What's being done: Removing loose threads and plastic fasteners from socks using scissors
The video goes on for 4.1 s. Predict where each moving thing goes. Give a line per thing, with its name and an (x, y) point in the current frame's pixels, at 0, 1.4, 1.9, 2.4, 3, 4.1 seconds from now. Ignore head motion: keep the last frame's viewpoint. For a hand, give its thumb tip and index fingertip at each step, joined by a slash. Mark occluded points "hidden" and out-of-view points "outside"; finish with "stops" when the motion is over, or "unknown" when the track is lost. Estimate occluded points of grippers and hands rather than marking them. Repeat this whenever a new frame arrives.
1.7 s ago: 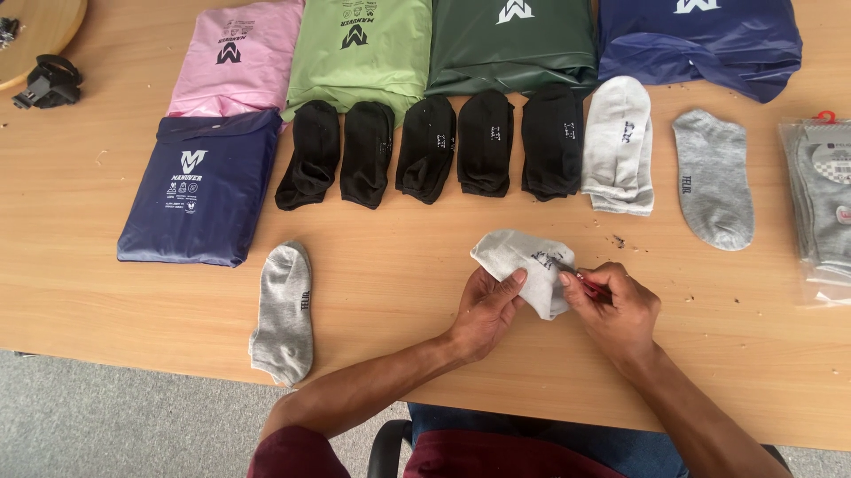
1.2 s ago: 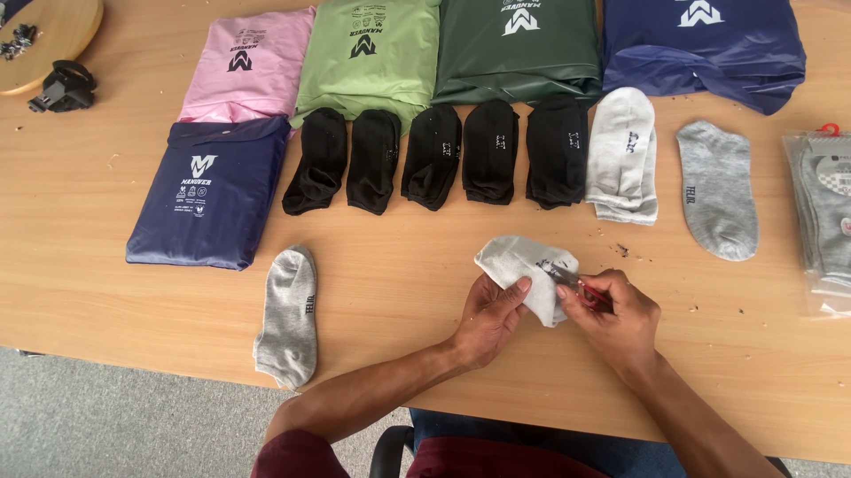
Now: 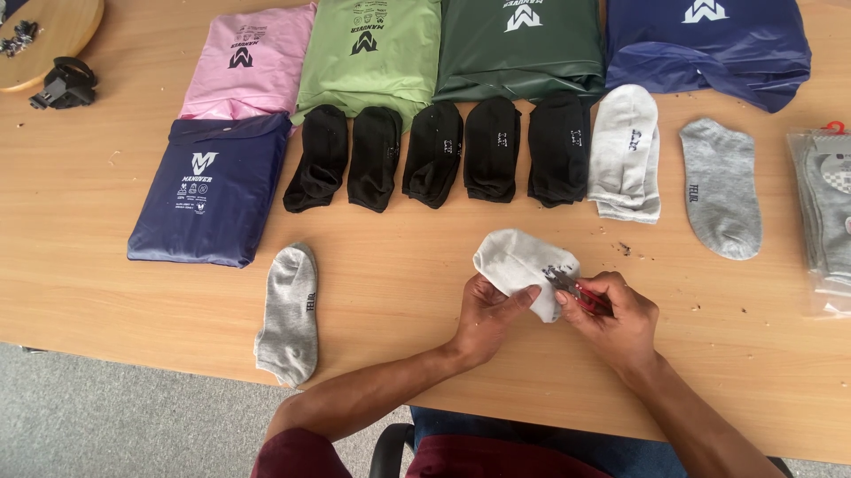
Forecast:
white ankle sock with dark logo: (527, 267) (516, 259) (525, 265) (536, 278) (505, 248) (500, 245)
red-handled thread snips: (582, 291) (619, 274) (611, 288) (623, 292) (608, 279) (576, 321)
left hand: (545, 290)/(536, 266) (506, 253)/(511, 242) (507, 256)/(517, 244) (512, 261)/(528, 249) (460, 227)/(480, 216) (452, 220)/(468, 210)
right hand: (563, 291)/(584, 287) (598, 266)/(603, 281) (586, 277)/(592, 265) (597, 274)/(595, 270) (589, 271)/(588, 282) (555, 309)/(552, 302)

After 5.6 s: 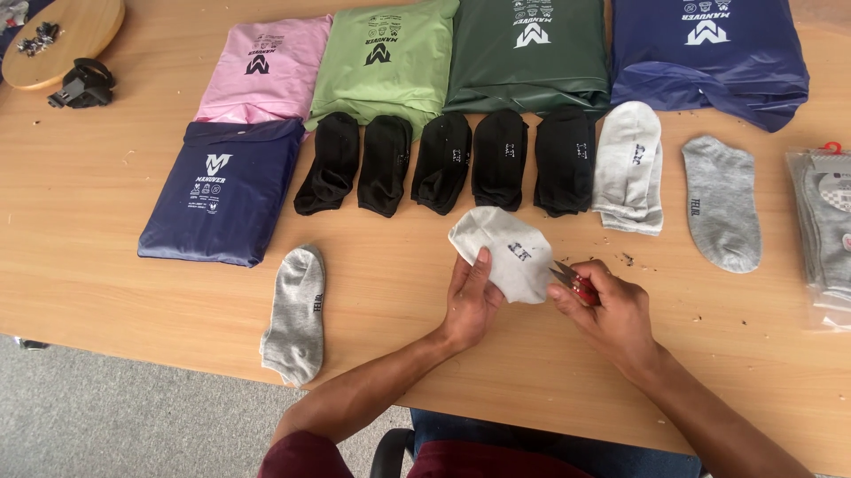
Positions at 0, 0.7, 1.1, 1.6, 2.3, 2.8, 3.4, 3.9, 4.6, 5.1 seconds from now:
red-handled thread snips: (576, 281) (593, 258) (584, 262) (601, 253) (652, 273) (546, 276) stops
left hand: (484, 248)/(492, 228) (484, 250)/(487, 227) (484, 254)/(487, 229) (485, 256)/(485, 231) (485, 257)/(481, 233) (499, 263)/(490, 237) (503, 269)/(500, 248) (504, 266)/(503, 250) (498, 267)/(498, 249) (504, 274)/(505, 259)
right hand: (553, 286)/(571, 280) (575, 244)/(570, 252) (560, 258)/(562, 251) (583, 250)/(579, 256) (633, 249)/(650, 212) (533, 279)/(552, 277) (539, 269)/(558, 272) (539, 270)/(560, 271) (536, 276)/(555, 276) (536, 274)/(553, 279)

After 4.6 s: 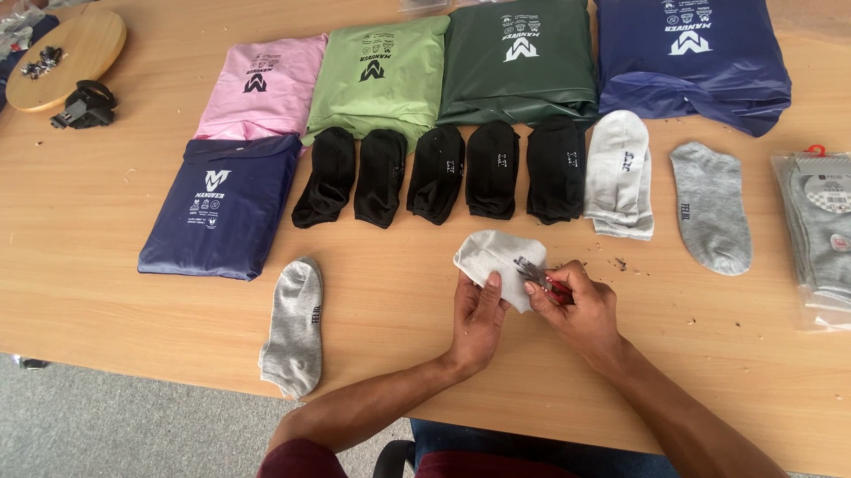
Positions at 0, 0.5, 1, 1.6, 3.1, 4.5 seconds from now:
red-handled thread snips: (548, 283) (547, 282) (547, 280) (549, 285) (606, 266) (561, 277)
left hand: (493, 274)/(492, 256) (499, 281)/(500, 266) (503, 282)/(503, 268) (505, 284)/(507, 263) (487, 249)/(490, 246) (507, 263)/(504, 251)
right hand: (531, 282)/(550, 282) (531, 280)/(548, 285) (534, 280)/(549, 286) (533, 283)/(550, 290) (582, 275)/(573, 269) (539, 276)/(562, 271)

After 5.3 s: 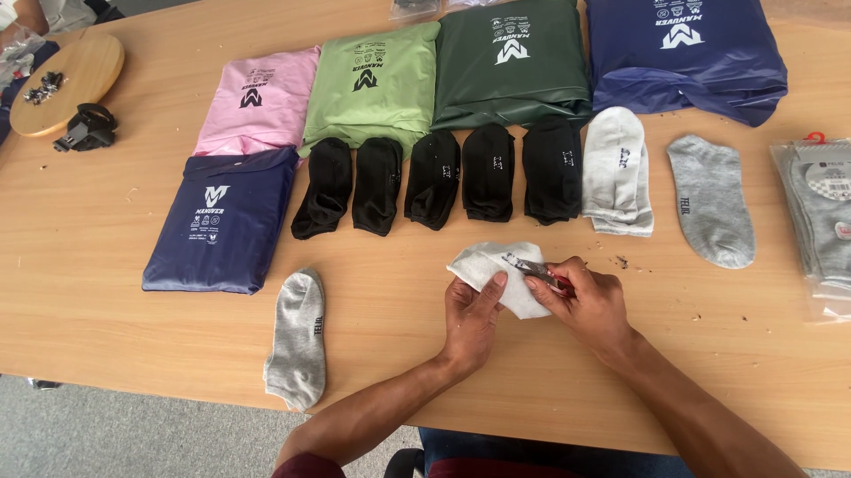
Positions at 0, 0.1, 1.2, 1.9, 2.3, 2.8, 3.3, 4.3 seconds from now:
white ankle sock with dark logo: (501, 275) (501, 274) (504, 275) (502, 274) (503, 275) (514, 287) (513, 291) (502, 280)
red-handled thread snips: (543, 275) (543, 275) (553, 278) (548, 281) (560, 279) (564, 284) (558, 284) (555, 287)
left hand: (506, 270)/(501, 258) (507, 270)/(502, 258) (513, 275)/(508, 261) (513, 274)/(508, 261) (523, 287)/(514, 271) (524, 289)/(517, 275) (500, 272)/(496, 266) (518, 280)/(511, 276)
right hand: (535, 277)/(555, 276) (538, 278)/(556, 278) (541, 276)/(560, 277) (536, 281)/(555, 284) (541, 281)/(556, 276) (540, 275)/(534, 270) (540, 279)/(538, 269) (535, 293)/(530, 277)

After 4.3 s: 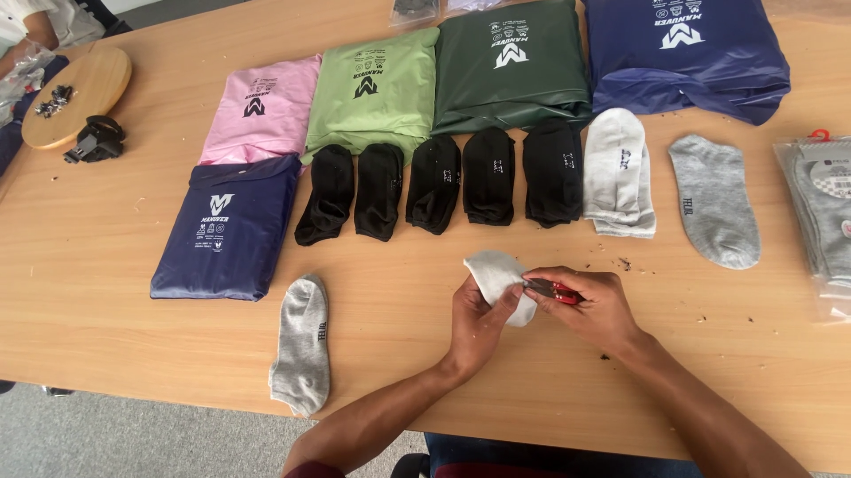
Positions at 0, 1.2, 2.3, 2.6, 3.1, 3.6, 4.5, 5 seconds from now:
white ankle sock with dark logo: (503, 284) (521, 304) (510, 291) (506, 289) (506, 288) (505, 287) (508, 287) (511, 291)
red-handled thread snips: (556, 291) (566, 276) (561, 282) (546, 283) (548, 283) (550, 284) (563, 286) (594, 259)
left hand: (518, 284)/(512, 281) (520, 285)/(512, 294) (502, 270)/(500, 268) (505, 274)/(500, 269) (510, 281)/(506, 276) (513, 284)/(505, 278) (514, 284)/(506, 281) (501, 274)/(501, 273)
right hand: (535, 297)/(530, 281) (537, 279)/(535, 279) (545, 283)/(557, 280) (530, 284)/(548, 293) (535, 279)/(551, 296) (533, 282)/(553, 299) (543, 286)/(557, 285) (579, 254)/(576, 268)

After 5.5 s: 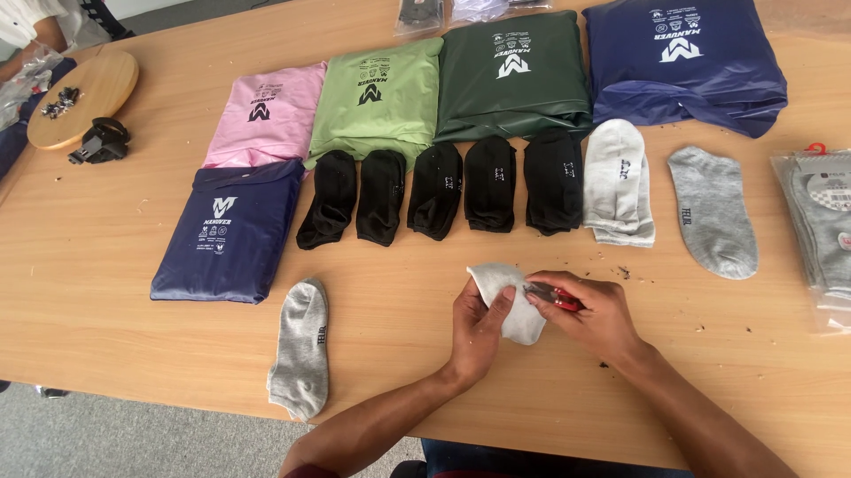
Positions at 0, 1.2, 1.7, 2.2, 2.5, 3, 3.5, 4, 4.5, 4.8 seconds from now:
red-handled thread snips: (557, 296) (574, 278) (555, 290) (556, 289) (557, 297) (581, 280) (565, 294) (572, 290) (565, 288) (561, 286)
left hand: (512, 284)/(509, 283) (519, 287)/(512, 292) (499, 281)/(495, 286) (502, 281)/(494, 289) (519, 290)/(509, 297) (506, 287)/(501, 298) (534, 305)/(517, 295) (532, 303)/(513, 284) (534, 302)/(517, 287) (512, 280)/(507, 280)
right hand: (538, 300)/(532, 281) (546, 281)/(542, 282) (537, 293)/(552, 295) (541, 293)/(554, 294) (542, 294)/(539, 280) (560, 275)/(553, 279) (545, 292)/(539, 289) (547, 287)/(543, 284) (542, 288)/(539, 286) (545, 289)/(552, 288)

